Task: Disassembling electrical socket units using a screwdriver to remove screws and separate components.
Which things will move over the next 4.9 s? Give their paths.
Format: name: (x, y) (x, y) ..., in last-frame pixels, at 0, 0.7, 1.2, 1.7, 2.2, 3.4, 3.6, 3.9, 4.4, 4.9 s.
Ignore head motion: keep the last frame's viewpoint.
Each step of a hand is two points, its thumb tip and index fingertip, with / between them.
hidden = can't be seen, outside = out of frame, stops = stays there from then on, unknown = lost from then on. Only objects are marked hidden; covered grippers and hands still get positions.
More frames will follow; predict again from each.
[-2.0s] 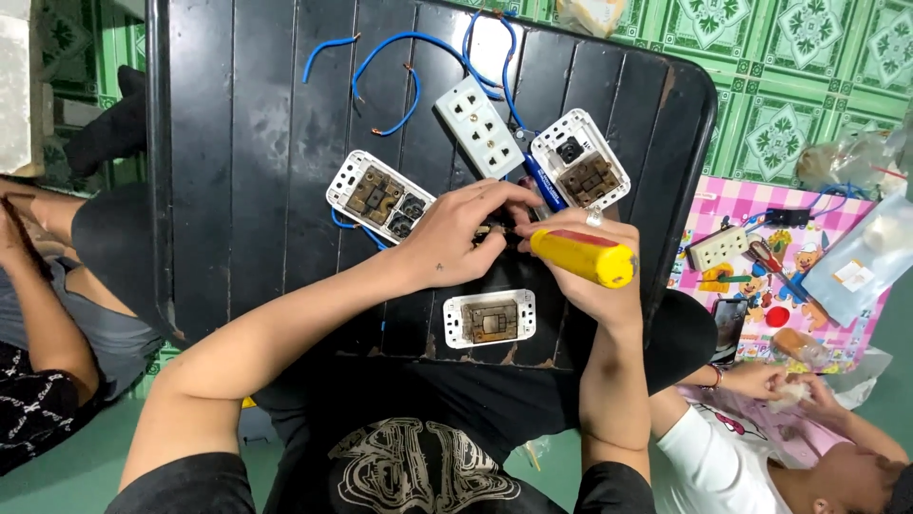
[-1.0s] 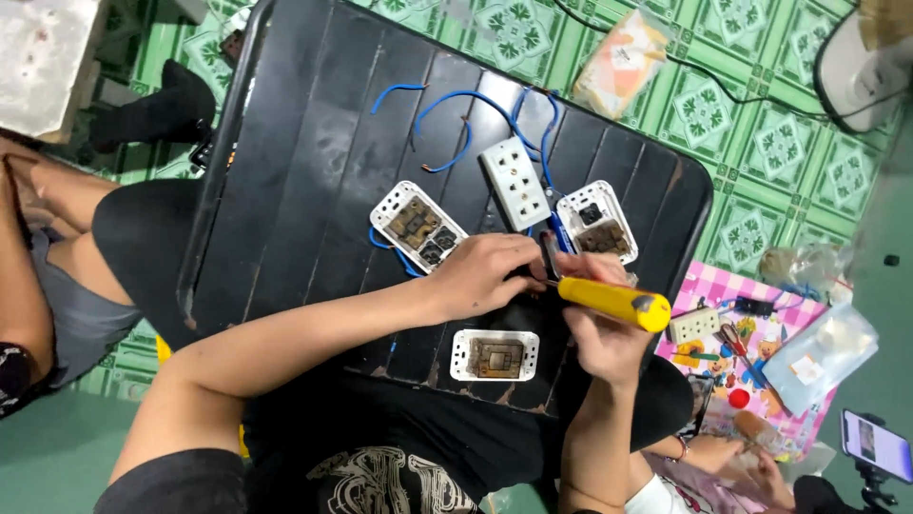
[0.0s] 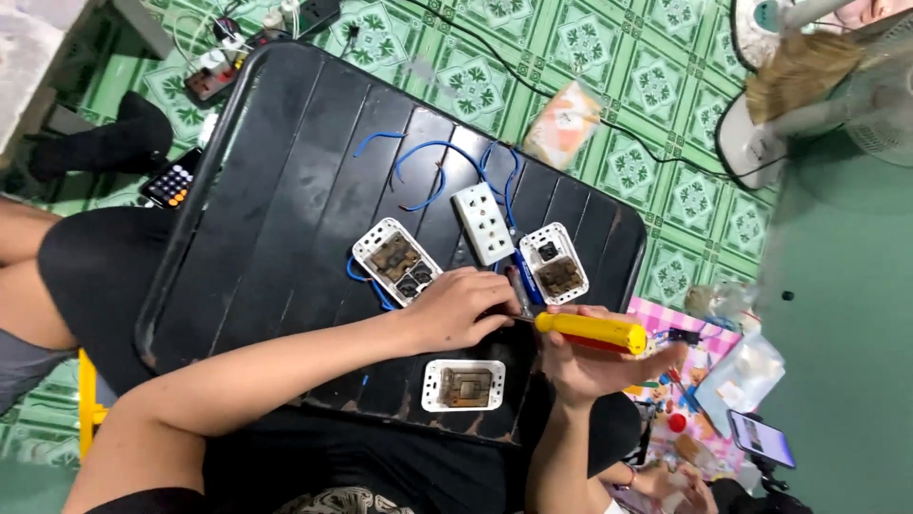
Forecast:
yellow and red screwdriver: (582, 330) (581, 354) (583, 347) (582, 339) (628, 355) (516, 296) (521, 308) stops
black socket base with brass contacts: (499, 311) (495, 331) (498, 325) (490, 320) (497, 321) (480, 322) stops
left hand: (510, 319)/(509, 314) (492, 342)/(516, 316) (502, 341)/(524, 312) (510, 339)/(528, 314) (514, 336)/(537, 312) (373, 336)/(376, 330) (370, 339)/(371, 334) (368, 341)/(367, 336) (366, 346)/(365, 344) (434, 420)/(450, 404)
right hand: (546, 331)/(667, 337) (580, 361)/(648, 374) (576, 350)/(647, 366) (557, 340)/(640, 357) (615, 352)/(713, 382) (522, 323)/(530, 329) (519, 370)/(522, 374) (467, 426)/(491, 404) (461, 431)/(493, 409) (471, 437)/(504, 411)

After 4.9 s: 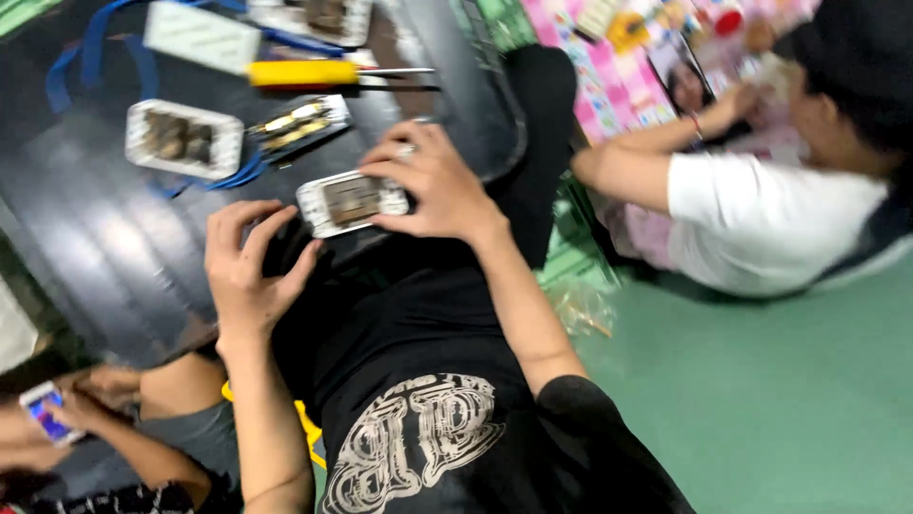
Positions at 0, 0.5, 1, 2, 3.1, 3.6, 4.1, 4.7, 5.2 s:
white socket plate with single brown insert: (351, 201) (350, 202) (350, 216) (354, 195) (360, 194) (361, 190) (356, 193) (360, 189) (334, 168)
left hand: (312, 233)/(288, 209) (361, 213)/(348, 169) (362, 225)/(344, 185) (379, 203)/(347, 159) (376, 202)/(345, 173) (370, 201)/(343, 175) (358, 201)/(348, 173) (338, 203)/(323, 163) (318, 198)/(291, 159)
right hand: (365, 220)/(366, 173) (367, 215)/(366, 165) (378, 219)/(374, 169) (370, 177)/(378, 182) (381, 172)/(386, 185) (384, 171)/(394, 185) (374, 219)/(388, 170) (358, 197)/(347, 158) (366, 125)/(347, 108)

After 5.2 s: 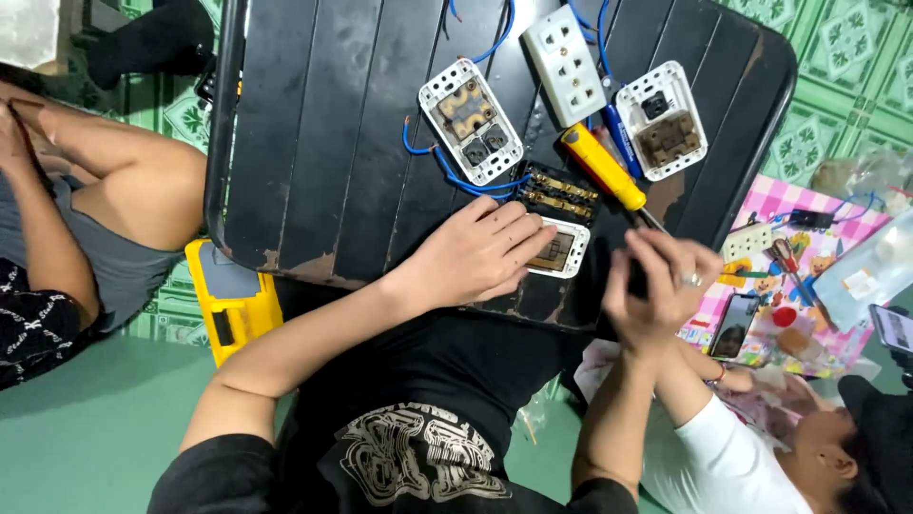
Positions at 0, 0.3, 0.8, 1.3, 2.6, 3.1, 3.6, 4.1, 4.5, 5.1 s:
yellow and red screwdriver: (608, 173) (608, 169) (763, 186) (739, 202) (775, 204) (627, 202) (666, 148) stops
black socket base with brass contacts: (558, 194) (572, 201) (577, 195) (579, 193) (573, 191) (561, 189) stops
left hand: (528, 266)/(547, 230) (553, 210)/(554, 188) (583, 195)/(581, 175) (582, 199)/(588, 166) (539, 212)/(580, 165) (530, 213)/(556, 155) (537, 198)/(561, 145) (515, 192)/(557, 132) (499, 162)/(542, 83) (538, 210)/(560, 141)
right hand: (612, 248)/(622, 234) (627, 207)/(638, 182) (680, 199)/(733, 155) (652, 209)/(704, 176) (743, 239)/(762, 201) (622, 236)/(651, 221) (556, 244)/(600, 235) (645, 140)/(647, 163) (597, 156)/(609, 138) (573, 114)/(607, 109)

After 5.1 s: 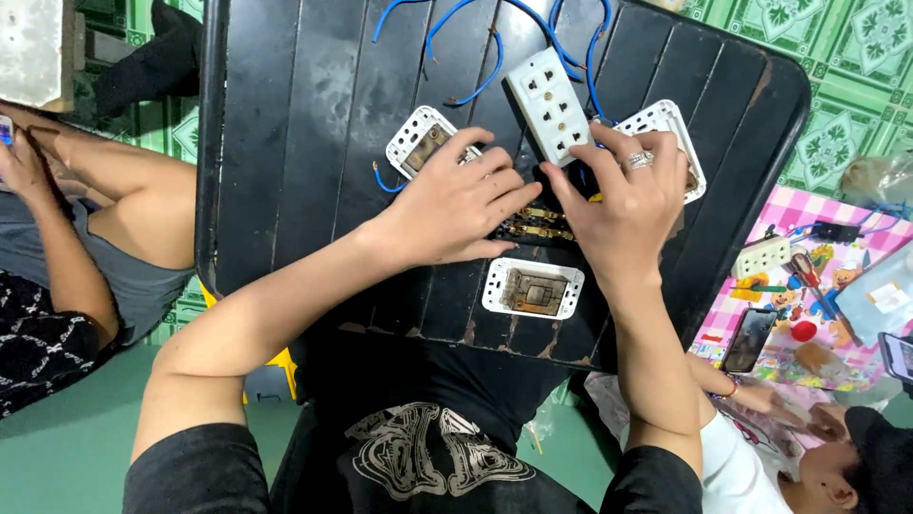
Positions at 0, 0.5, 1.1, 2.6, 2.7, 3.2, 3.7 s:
yellow and red screwdriver: (618, 223) (618, 223) (618, 223) (761, 245) (771, 251) (696, 269) (676, 267)
white three-outlet socket cover: (549, 106) (728, 175) (657, 158) (553, 150) stops
left hand: (515, 248)/(534, 181) (511, 244)/(537, 185) (506, 241)/(534, 187) (505, 219)/(537, 235) (496, 206)/(533, 218) (519, 217)/(533, 218) (535, 241)/(540, 211)
right hand: (547, 153)/(580, 152) (674, 203)/(745, 144) (619, 209)/(683, 142) (717, 258)/(810, 194) (734, 268)/(870, 232) (656, 293)/(739, 262) (614, 280)/(747, 299)

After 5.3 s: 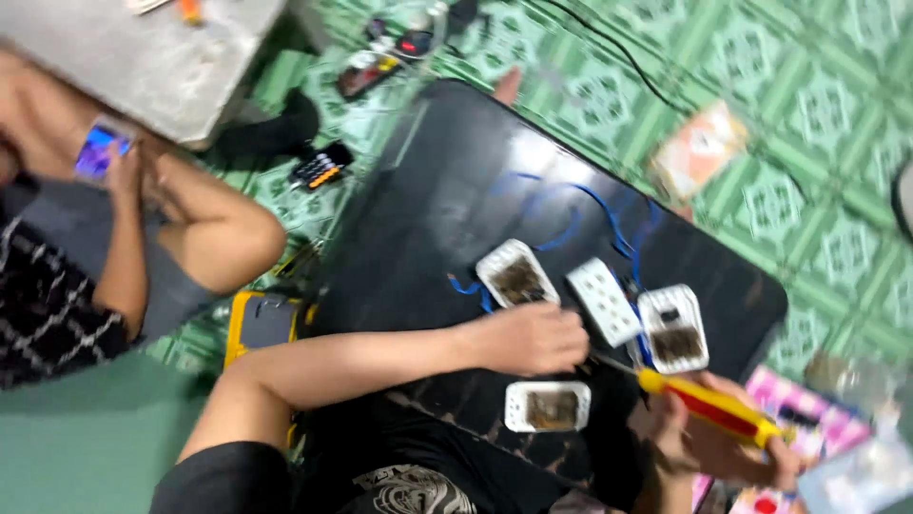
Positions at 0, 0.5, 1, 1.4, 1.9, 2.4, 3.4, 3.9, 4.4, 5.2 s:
yellow and red screwdriver: (699, 403) (671, 393) (637, 382) (669, 405) (657, 402) (637, 369) (672, 410) (694, 410) (745, 406) (739, 401)
black socket base with brass contacts: hidden hidden hidden hidden (570, 350) (559, 348) (582, 351) (581, 351) (591, 359) (607, 368)
left hand: (582, 367)/(568, 352) (609, 338)/(601, 345) (594, 345)/(590, 351) (560, 363)/(579, 342) (568, 357)/(589, 347) (561, 358)/(568, 341) (573, 362)/(587, 342) (575, 361)/(588, 338) (565, 328)/(610, 324) (597, 367)/(606, 374)

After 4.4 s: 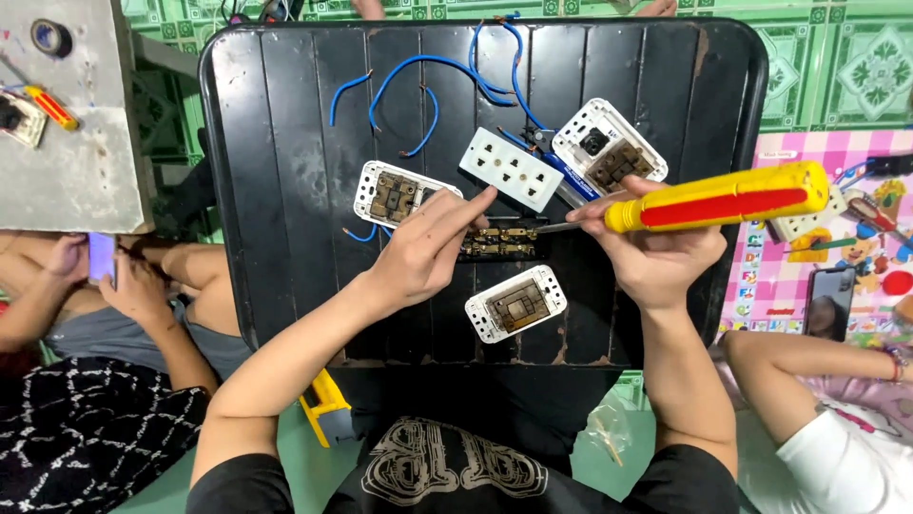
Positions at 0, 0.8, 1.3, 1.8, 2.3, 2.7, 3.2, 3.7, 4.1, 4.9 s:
yellow and red screwdriver: (702, 201) (690, 199) (590, 178) (625, 179) (653, 158) (673, 166) (592, 249) (584, 264) (586, 260) (589, 259)
left hand: (458, 222)/(495, 193) (505, 246)/(512, 249) (506, 249)/(510, 241) stops
right hand: (580, 227)/(622, 186) (574, 239)/(603, 196) (556, 213)/(571, 195) (567, 209)/(583, 187) (577, 205)/(597, 176) (576, 214)/(596, 189) (534, 250)/(538, 237) (541, 272)/(540, 244) (541, 270)/(551, 240) (529, 257)/(551, 238)

